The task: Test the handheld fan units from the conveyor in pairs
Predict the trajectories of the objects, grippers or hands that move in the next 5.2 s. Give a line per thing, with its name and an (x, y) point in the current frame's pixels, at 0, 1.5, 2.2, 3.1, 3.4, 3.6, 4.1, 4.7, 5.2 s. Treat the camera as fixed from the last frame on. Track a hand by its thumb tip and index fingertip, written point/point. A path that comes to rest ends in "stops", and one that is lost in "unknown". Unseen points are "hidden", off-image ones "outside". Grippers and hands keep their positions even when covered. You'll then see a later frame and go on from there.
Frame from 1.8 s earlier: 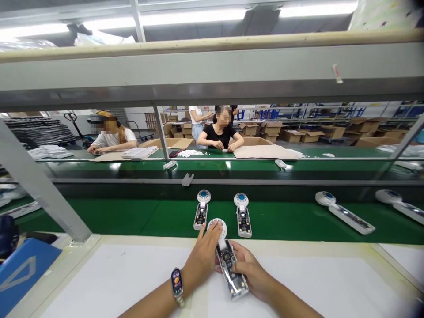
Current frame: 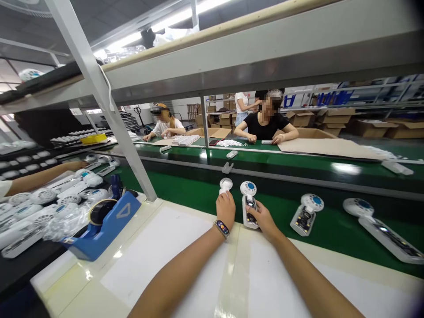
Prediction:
white handheld fan: (226, 188) (274, 236) (278, 236) (281, 236) (283, 237) (283, 237) (288, 236) (275, 220) (258, 198)
white handheld fan: (250, 204) (313, 237) (323, 237) (324, 238) (326, 238) (328, 238) (334, 236) outside outside
white handheld fan: (380, 230) (380, 230) (380, 230) (380, 230) (380, 230) (380, 230) (380, 230) (380, 230) (238, 190)
left hand: (229, 201)/(229, 191) (272, 246)/(269, 227) (271, 246)/(268, 227) (275, 250)/(268, 227) (275, 250)/(268, 227) (275, 250)/(268, 227) (276, 251)/(270, 227) (256, 196)/(261, 214) (229, 189)/(220, 186)
right hand: (246, 205)/(248, 199) (295, 242)/(292, 224) (294, 244)/(292, 225) (293, 249)/(290, 224) (292, 249)/(290, 225) (292, 249)/(289, 224) (293, 248)/(291, 224) (372, 205)/(339, 212) (307, 194)/(310, 193)

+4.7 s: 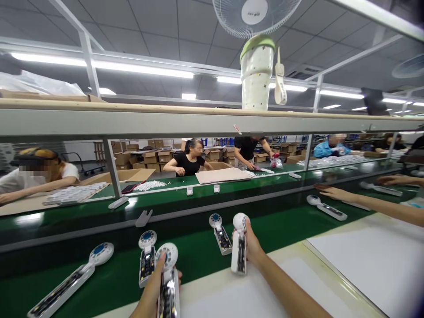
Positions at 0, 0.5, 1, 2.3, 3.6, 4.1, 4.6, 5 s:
white handheld fan: (168, 281) outside stops
white handheld fan: (240, 243) (222, 226) stops
white handheld fan: (147, 257) (134, 259) (127, 254) (180, 280) (181, 282) (181, 286) (181, 289) (181, 289)
white handheld fan: (221, 234) (221, 234) (196, 257) (185, 267) (188, 268) (187, 271) (176, 279) (178, 280)
left hand: (169, 251)/(178, 270) (142, 254)/(128, 256) (137, 249)/(134, 252) (184, 293)/(185, 272) (186, 289)/(187, 272) (185, 294)/(187, 273) (185, 300)/(187, 274) (188, 303)/(186, 275)
right hand: (244, 219)/(234, 232) (216, 224)/(219, 222) (194, 247)/(198, 242) (208, 274)/(207, 260) (205, 281)/(202, 263) (207, 280)/(205, 263) (207, 281)/(204, 264) (209, 284)/(204, 264)

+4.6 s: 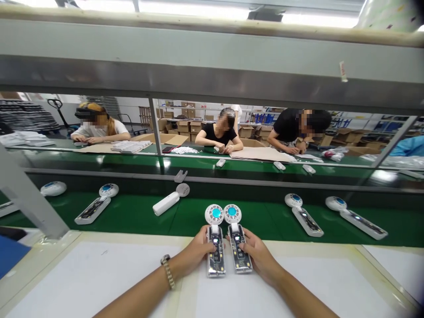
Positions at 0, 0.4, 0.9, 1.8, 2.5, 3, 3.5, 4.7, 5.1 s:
white handheld fan: (215, 240) (215, 241) (218, 238) (220, 236) (209, 246) (187, 205) (108, 207) stops
white handheld fan: (237, 238) (237, 239) (238, 236) (241, 235) (270, 243) (259, 210) stops
white handheld fan: (303, 215) (303, 215) (303, 215) (303, 215) (303, 215) (303, 215) (303, 215) (215, 232) (218, 240)
white handheld fan: (354, 217) (354, 217) (354, 217) (354, 217) (354, 217) (354, 217) (282, 211) (258, 227) (247, 229)
left hand: (217, 250)/(218, 230) (220, 253)/(217, 230) (217, 255)/(218, 231) (217, 254)/(217, 230) (201, 214)/(211, 235) (191, 213)/(184, 201) (210, 229)/(211, 226) (213, 236)/(210, 225) (219, 251)/(217, 232)
right hand: (239, 243)/(235, 227) (241, 246)/(235, 227) (240, 246)/(235, 227) (240, 246)/(236, 227) (270, 217)/(254, 232) (274, 216)/(274, 206) (272, 218)/(278, 224) (240, 244)/(238, 226) (240, 245)/(237, 227)

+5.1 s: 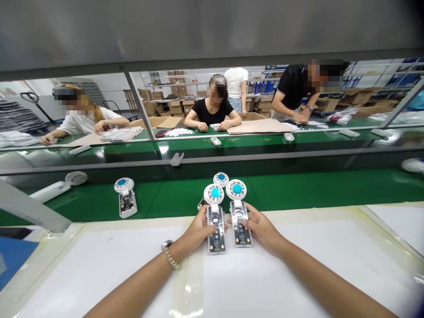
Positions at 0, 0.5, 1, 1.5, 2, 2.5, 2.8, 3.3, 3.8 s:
white handheld fan: (215, 219) (217, 220) (220, 219) (219, 220) (220, 221) (218, 222) (217, 221) (217, 221) (201, 225)
white handheld fan: (239, 213) (249, 214) (255, 214) (250, 219) (251, 221) (244, 221) (243, 221) (241, 222) (275, 203)
left hand: (219, 227)/(217, 209) (220, 225)/(217, 209) (221, 226)/(219, 209) (221, 226)/(219, 209) (223, 231)/(219, 211) (224, 232)/(219, 210) (223, 232)/(219, 210) (223, 233)/(219, 210) (195, 195)/(209, 207)
right hand: (240, 219)/(237, 202) (241, 219)/(238, 203) (242, 219)/(238, 202) (241, 221)/(238, 203) (243, 225)/(238, 202) (242, 224)/(239, 202) (242, 225)/(237, 202) (243, 226)/(236, 202) (270, 184)/(255, 196)

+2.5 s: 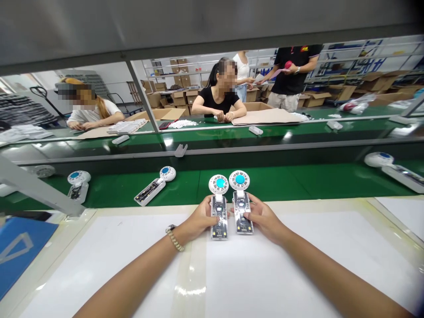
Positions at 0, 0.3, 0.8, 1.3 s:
white handheld fan: (219, 208) (218, 207) (218, 207) (203, 214)
white handheld fan: (242, 203) (242, 203) (242, 203) (263, 199)
left hand: (225, 219)/(222, 199) (225, 219)/(222, 199) (225, 220)/(222, 199) (198, 184)/(212, 196)
right hand: (244, 212)/(241, 192) (244, 213)/(239, 192) (244, 214)/(239, 192) (274, 174)/(257, 186)

